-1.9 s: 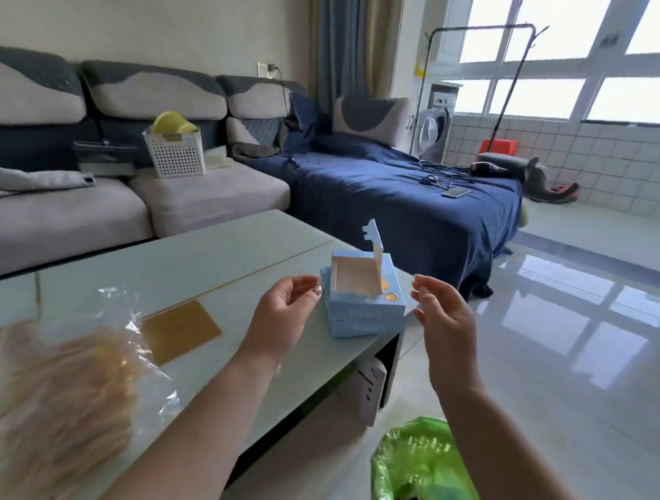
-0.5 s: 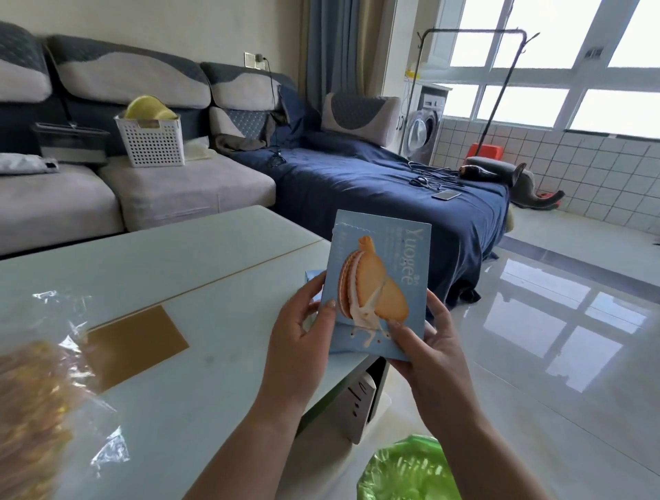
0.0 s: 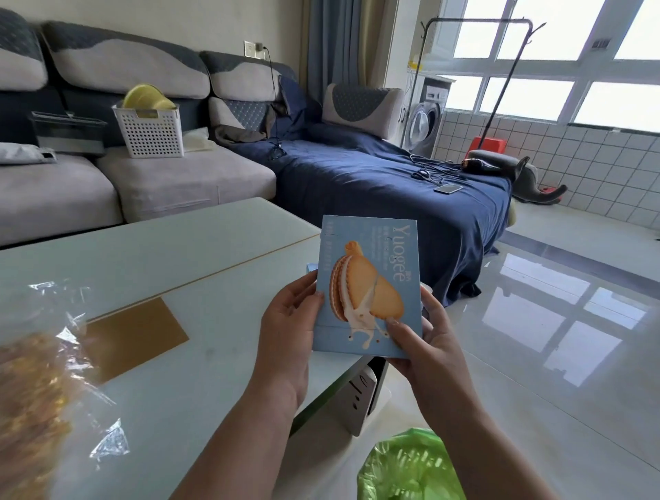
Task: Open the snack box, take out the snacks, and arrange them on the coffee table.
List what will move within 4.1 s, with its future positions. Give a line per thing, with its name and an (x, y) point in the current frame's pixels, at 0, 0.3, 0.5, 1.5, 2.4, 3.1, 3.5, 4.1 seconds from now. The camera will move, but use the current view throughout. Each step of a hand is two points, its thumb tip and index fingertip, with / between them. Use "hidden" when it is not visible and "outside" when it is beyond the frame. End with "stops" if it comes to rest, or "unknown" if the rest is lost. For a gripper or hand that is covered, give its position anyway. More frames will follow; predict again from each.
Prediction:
clear plastic bag: (46, 397) (46, 397) (46, 397) (46, 397) (109, 373) (107, 278) (159, 271) (167, 279)
strip of orange snack packets: (29, 402) (29, 402) (29, 402) (29, 402) (66, 381) (79, 297) (138, 288) (144, 257)
left hand: (321, 288)/(327, 272) (315, 287)/(316, 281) (317, 282)/(320, 283) (201, 297)/(203, 276) outside outside/(30, 277) outside/(91, 257) (6, 308)/outside
right hand: (383, 322)/(402, 281) (384, 317)/(400, 283) (403, 295)/(398, 277) (293, 298)/(288, 274) (20, 387)/(44, 374) outside (1, 246)/(56, 279) (35, 238)/(139, 223)

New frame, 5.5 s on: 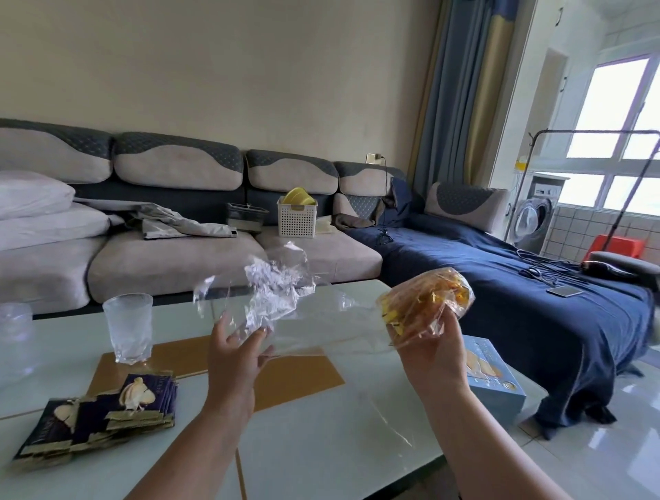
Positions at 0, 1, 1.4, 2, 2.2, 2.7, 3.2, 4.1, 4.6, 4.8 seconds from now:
clear plastic bag: (335, 314) (338, 335) (333, 349) (343, 324) (340, 310) (324, 265) (349, 230) (481, 250) (458, 289) (450, 296)
strip of orange snack packets: (425, 301) (394, 314) (378, 326) (326, 362) (309, 369) (289, 345) (272, 361) (295, 376) stops
strip of orange snack packets: hidden hidden hidden hidden hidden hidden (281, 391) (281, 416) stops
left hand: (265, 328)/(230, 306) (226, 357)/(219, 343) (261, 360)/(258, 397) (262, 391)/(268, 389) (263, 381)/(272, 380) (254, 357)/(265, 363) (263, 348)/(262, 353) (374, 241)/(363, 240) (361, 256)/(361, 261) (357, 257)/(362, 257)
right hand: (435, 302)/(415, 293) (422, 302)/(417, 304) (407, 294)/(393, 292) (411, 263)/(401, 259) (409, 245)/(397, 242) (375, 180)/(362, 177) (397, 137)/(387, 125) (525, 164)/(517, 157) (586, 266)/(519, 278) (541, 293)/(512, 283)

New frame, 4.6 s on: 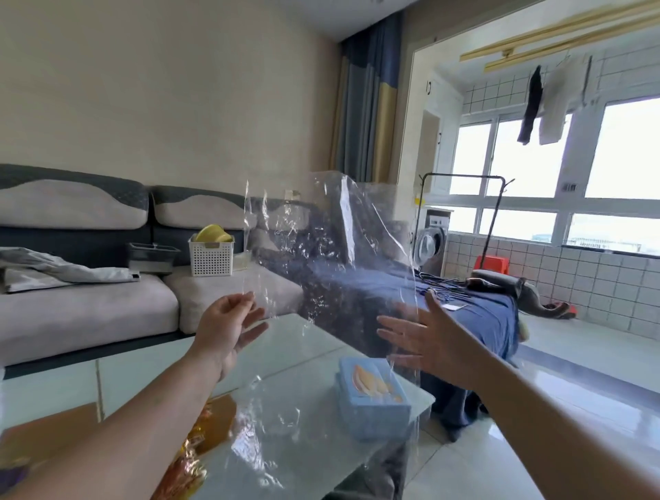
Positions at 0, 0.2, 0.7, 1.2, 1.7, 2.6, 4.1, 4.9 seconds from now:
clear plastic bag: (330, 320) (323, 328) (314, 342) (319, 352) (312, 388) (435, 494) outside outside
left hand: (253, 296)/(252, 301) (249, 297)/(253, 297) (236, 317)/(247, 300) (234, 314)/(241, 301) (211, 288)/(252, 309) (358, 416)/(358, 398) outside (373, 427)/(381, 427)
right hand: (420, 291)/(386, 304) (397, 315)/(381, 308) (388, 321)/(379, 296) (408, 317)/(391, 301) (402, 317)/(393, 311) (519, 466)/(508, 438) outside (425, 410)/(421, 403)

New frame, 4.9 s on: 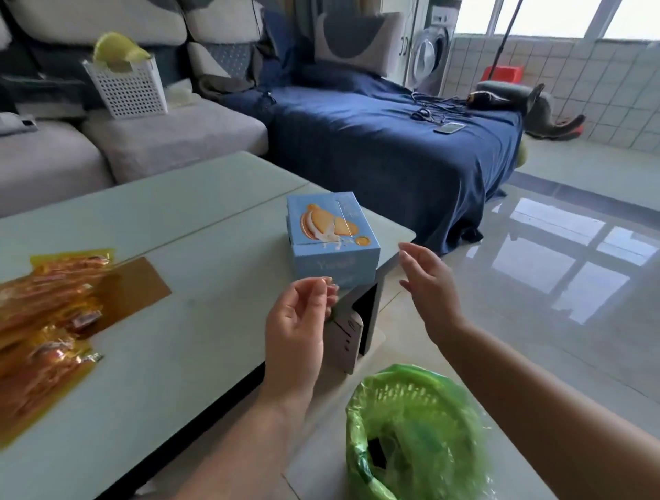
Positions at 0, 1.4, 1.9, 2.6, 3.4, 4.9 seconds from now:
light blue Yuogee cookie box: (331, 229) (414, 436) (403, 439) (383, 487) hidden hidden
light blue Yuogee cookie box: (335, 272) (454, 477) (436, 465) outside hidden hidden
left hand: (320, 284)/(331, 283) (436, 463)/(423, 445) (416, 448)/(426, 452) (320, 394)/(330, 383) outside outside
right hand: (400, 253)/(395, 244) (430, 405)/(437, 410) (406, 406)/(418, 414) (341, 359)/(330, 357) outside outside

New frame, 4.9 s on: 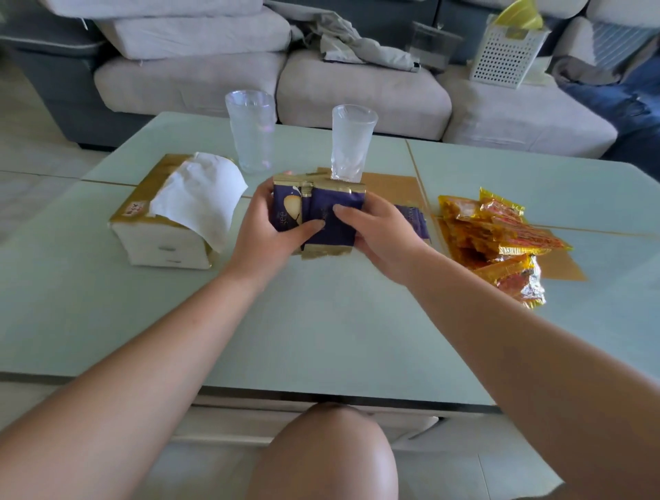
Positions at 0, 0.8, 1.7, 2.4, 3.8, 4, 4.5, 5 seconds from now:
bunch of navy cookie packets: (318, 214) (288, 224) (299, 227) (293, 226) stops
bunch of navy cookie packets: (412, 221) (412, 221) (385, 219) (407, 224) (369, 227) (379, 239) (380, 236) (396, 244)
left hand: (320, 224)/(293, 182) (299, 230)/(262, 205) (345, 239)/(334, 204) (402, 236)/(389, 203) (368, 240)/(356, 224) (373, 243)/(356, 212) (414, 268)/(413, 230) (493, 272)/(488, 251)
right hand: (331, 210)/(334, 203) (310, 218)/(318, 205) (396, 218)/(390, 201) (413, 215)/(417, 216) (372, 219)/(381, 236) (395, 228)/(414, 213) (424, 248)/(421, 225) (569, 247)/(562, 228)

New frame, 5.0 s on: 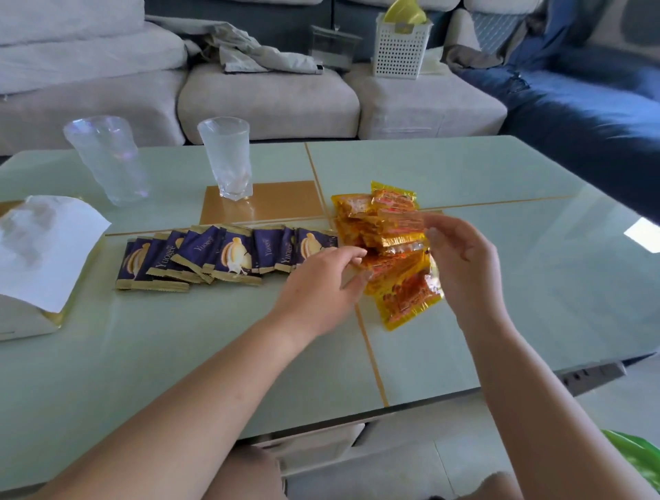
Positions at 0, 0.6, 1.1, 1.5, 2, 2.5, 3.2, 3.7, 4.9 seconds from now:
strip of orange snack packets: (387, 227) (409, 205) (486, 73) outside (319, 242) (225, 354) (225, 337) (203, 333) (203, 333)
strip of orange snack packets: (404, 283) (404, 283) (404, 283) (404, 283) (404, 283) (404, 283) (404, 283) (404, 283) (463, 217)
left hand: (370, 267)/(367, 246) (397, 195)/(397, 175) (472, 63)/(461, 55) (438, 11)/(440, 15) (205, 228)/(212, 215) (89, 354)/(96, 312) (180, 338)/(194, 306) (368, 287)/(399, 261) (458, 173)/(446, 177)
right hand: (430, 230)/(418, 213) (430, 204)/(426, 187) (535, 23)/(535, 21) outside (370, 307)/(363, 238) (274, 399)/(265, 355) (322, 361)/(305, 321) (418, 321)/(411, 263) (533, 182)/(514, 181)

